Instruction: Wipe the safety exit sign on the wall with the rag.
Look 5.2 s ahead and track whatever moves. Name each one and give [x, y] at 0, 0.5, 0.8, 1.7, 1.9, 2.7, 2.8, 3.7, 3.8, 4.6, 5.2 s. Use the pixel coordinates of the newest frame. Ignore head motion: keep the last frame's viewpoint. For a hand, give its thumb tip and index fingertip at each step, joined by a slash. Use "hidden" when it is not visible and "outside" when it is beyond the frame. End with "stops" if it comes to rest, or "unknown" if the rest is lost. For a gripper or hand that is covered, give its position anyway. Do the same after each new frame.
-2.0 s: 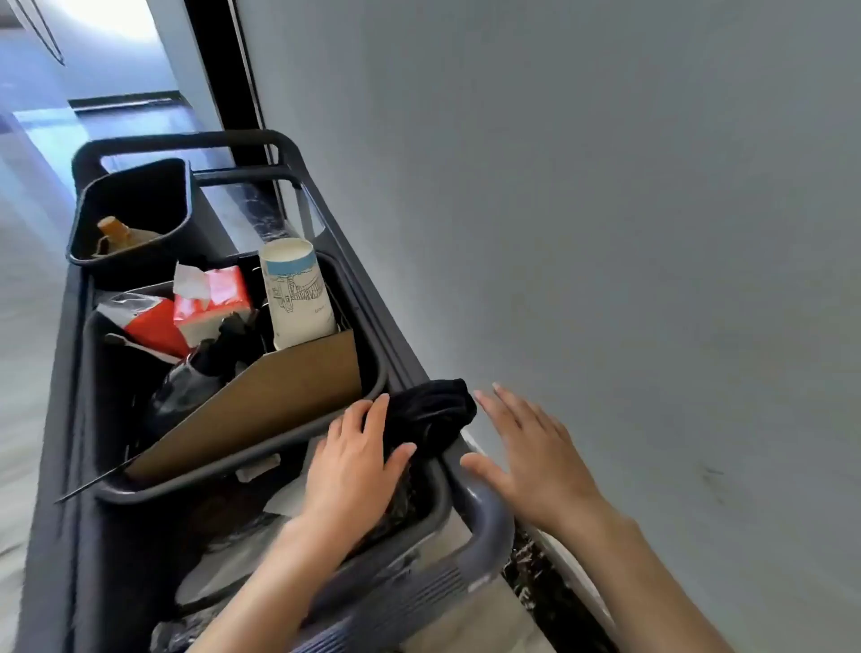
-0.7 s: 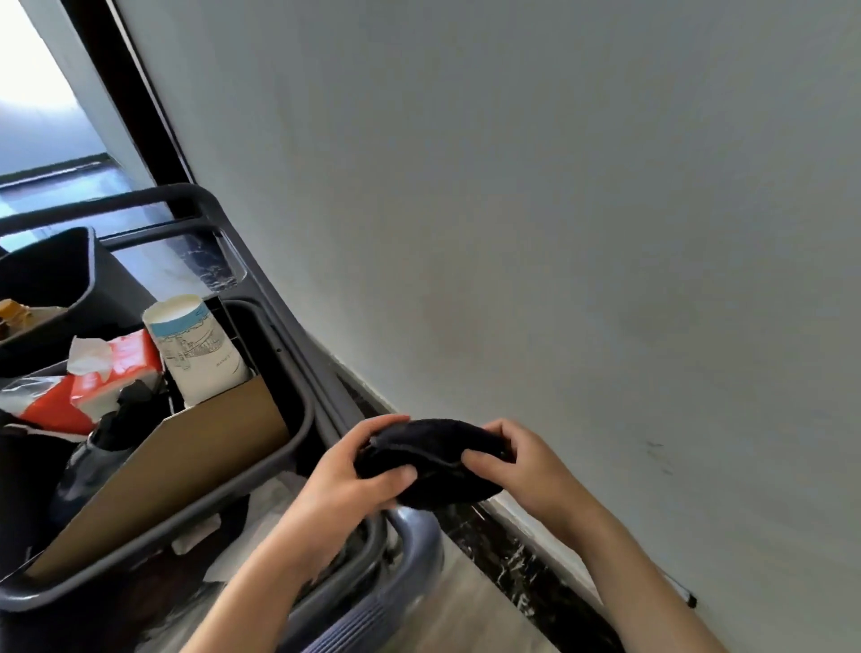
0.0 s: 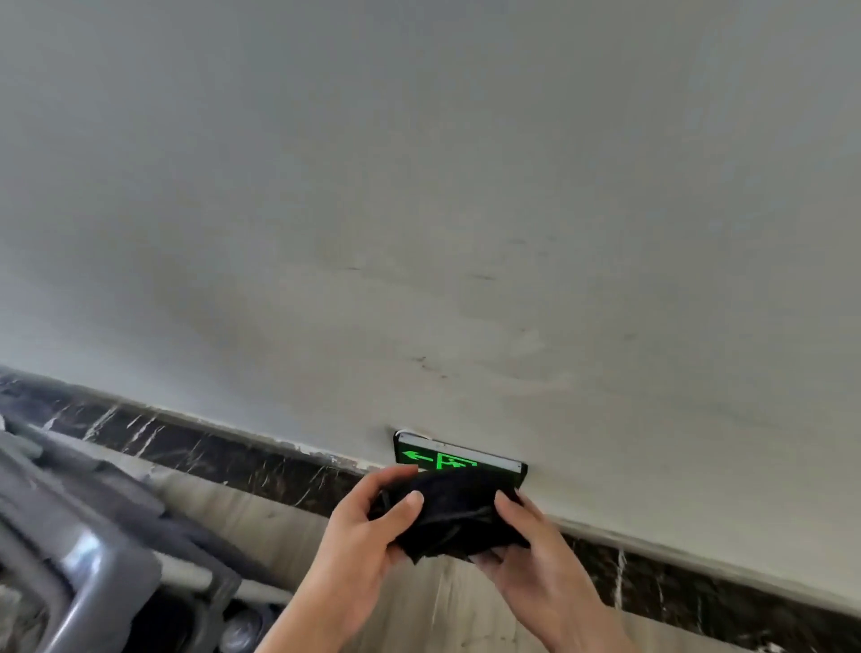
black cloth rag: [453, 510] [445, 499] [442, 478] [460, 484] [453, 482] [411, 442] [416, 444] [492, 463] [495, 463] [539, 484] [531, 488]
left hand: [421, 511]/[423, 482] [425, 493]/[430, 486] [423, 477]/[427, 468] [442, 390]/[452, 373] stops
right hand: [483, 511]/[470, 488] [457, 494]/[454, 478] [457, 472]/[443, 463] [473, 474]/[461, 462] [461, 472]/[461, 456] [407, 466]/[404, 436] [411, 467]/[408, 438] [485, 487]/[486, 454] [491, 486]/[490, 455] [531, 487]/[543, 477] [524, 494]/[527, 479]

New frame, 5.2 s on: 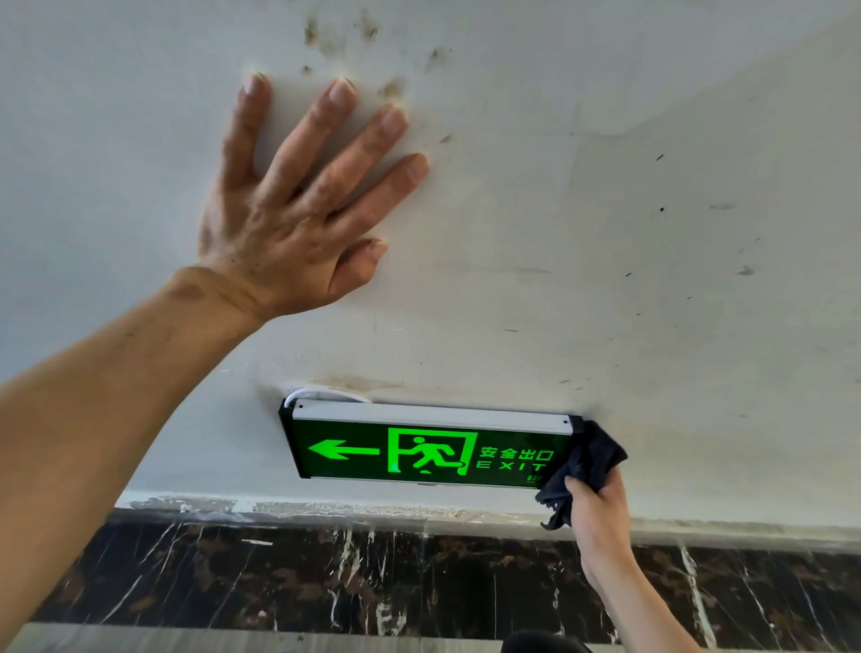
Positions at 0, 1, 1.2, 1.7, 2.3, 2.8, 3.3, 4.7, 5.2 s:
black cloth rag: [583, 467] [576, 482] [548, 467] [379, 456] [423, 487] [549, 488] [455, 480] [517, 520] [420, 512]
right hand: [571, 482]/[573, 450] [556, 479]/[597, 469] [532, 468]/[565, 450] [358, 470]/[373, 437] [426, 486]/[447, 468] [523, 479]/[562, 468] [425, 480]/[461, 461] [523, 499]/[534, 486] [425, 494]/[441, 480]

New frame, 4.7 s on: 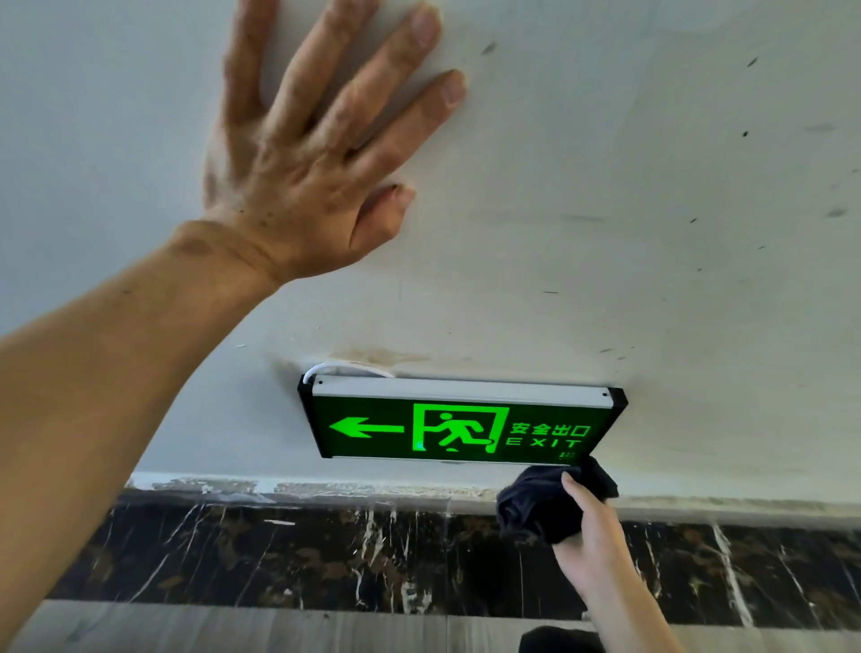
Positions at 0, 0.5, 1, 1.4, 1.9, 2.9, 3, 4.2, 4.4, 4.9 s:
black cloth rag: [549, 499] [446, 492] [332, 498] [312, 528] [467, 507] [237, 489] [228, 487] [318, 466] [339, 493] [371, 546]
left hand: [400, 162]/[438, 52] [401, 160]/[432, 63] [403, 161]/[432, 63] [412, 183]/[443, 60] [393, 427]/[403, 369] [224, 465]/[214, 459] [215, 461]/[193, 454] [295, 451]/[309, 436] [315, 484]/[331, 476] [357, 518]/[388, 495]
right hand: [555, 478]/[565, 464] [451, 473]/[467, 460] [329, 485]/[340, 466] [313, 517]/[316, 482] [471, 479]/[460, 432] [429, 184]/[461, 50] [426, 179]/[458, 48] [421, 174]/[452, 49] [424, 174]/[454, 50] [435, 179]/[464, 48]

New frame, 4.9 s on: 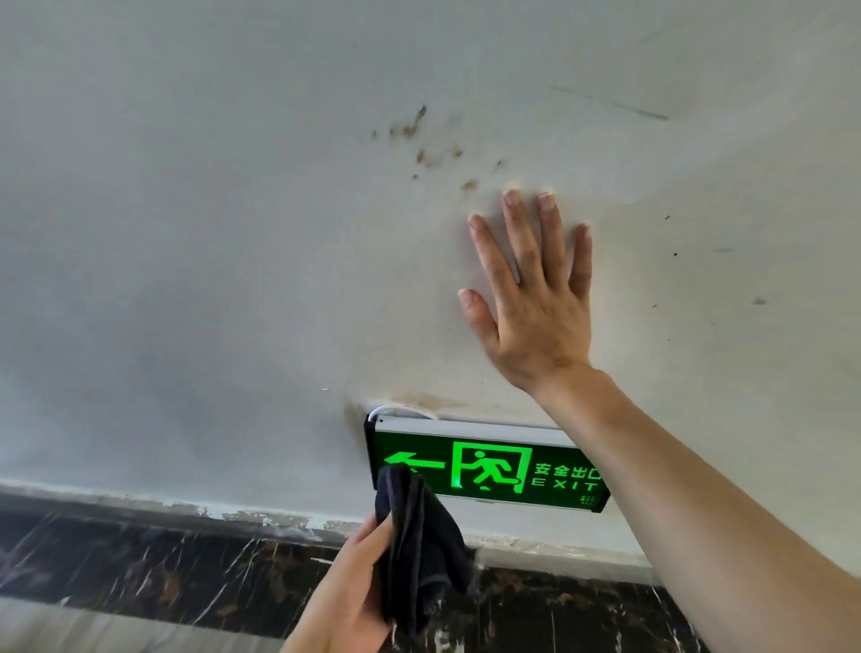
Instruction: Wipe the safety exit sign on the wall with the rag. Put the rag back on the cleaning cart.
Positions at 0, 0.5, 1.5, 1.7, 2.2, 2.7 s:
black cloth rag: [420, 545] [451, 563] [504, 472] [548, 277] hidden hidden
left hand: [410, 520]/[433, 509] [475, 541]/[472, 504] [440, 458]/[434, 447] [427, 251]/[421, 278] unknown
right hand: [472, 281]/[490, 211] [456, 471]/[446, 429] [563, 424]/[557, 411] [657, 241]/[645, 224] unknown

